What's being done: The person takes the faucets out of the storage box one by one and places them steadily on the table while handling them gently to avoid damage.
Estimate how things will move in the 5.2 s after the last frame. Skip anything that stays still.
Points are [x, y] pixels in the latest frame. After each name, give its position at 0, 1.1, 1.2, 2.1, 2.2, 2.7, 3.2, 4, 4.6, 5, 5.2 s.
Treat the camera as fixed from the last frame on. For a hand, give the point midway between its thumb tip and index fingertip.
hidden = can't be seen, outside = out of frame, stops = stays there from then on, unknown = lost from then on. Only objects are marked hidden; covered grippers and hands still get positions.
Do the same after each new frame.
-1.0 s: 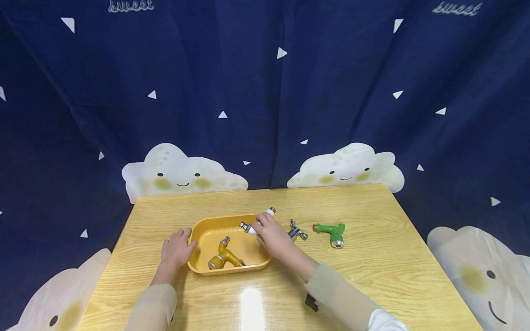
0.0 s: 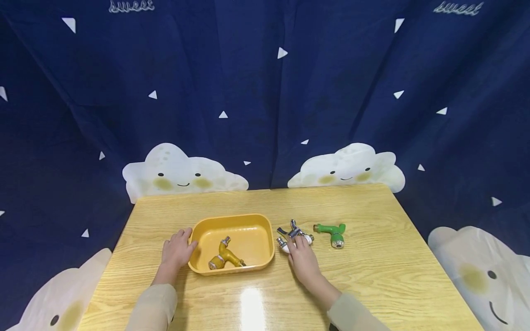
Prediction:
white faucet: [295, 246] [296, 255] stops
right hand: [291, 247] [292, 255] [292, 255] [289, 249] [286, 243] [264, 226] [239, 230] [218, 246] [216, 254] [214, 258] [215, 259]

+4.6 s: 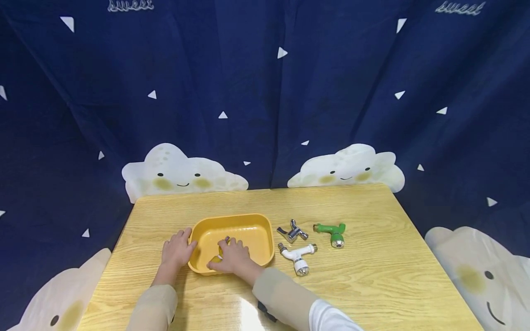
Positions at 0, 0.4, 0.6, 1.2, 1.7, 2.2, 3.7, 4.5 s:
yellow faucet: [224, 255] [225, 255] [225, 255] [228, 253] [230, 251] [230, 245] [270, 228] [316, 239]
right hand: [216, 254] [214, 258] [215, 259] [221, 260] [224, 261] [226, 256] [266, 238] [312, 247]

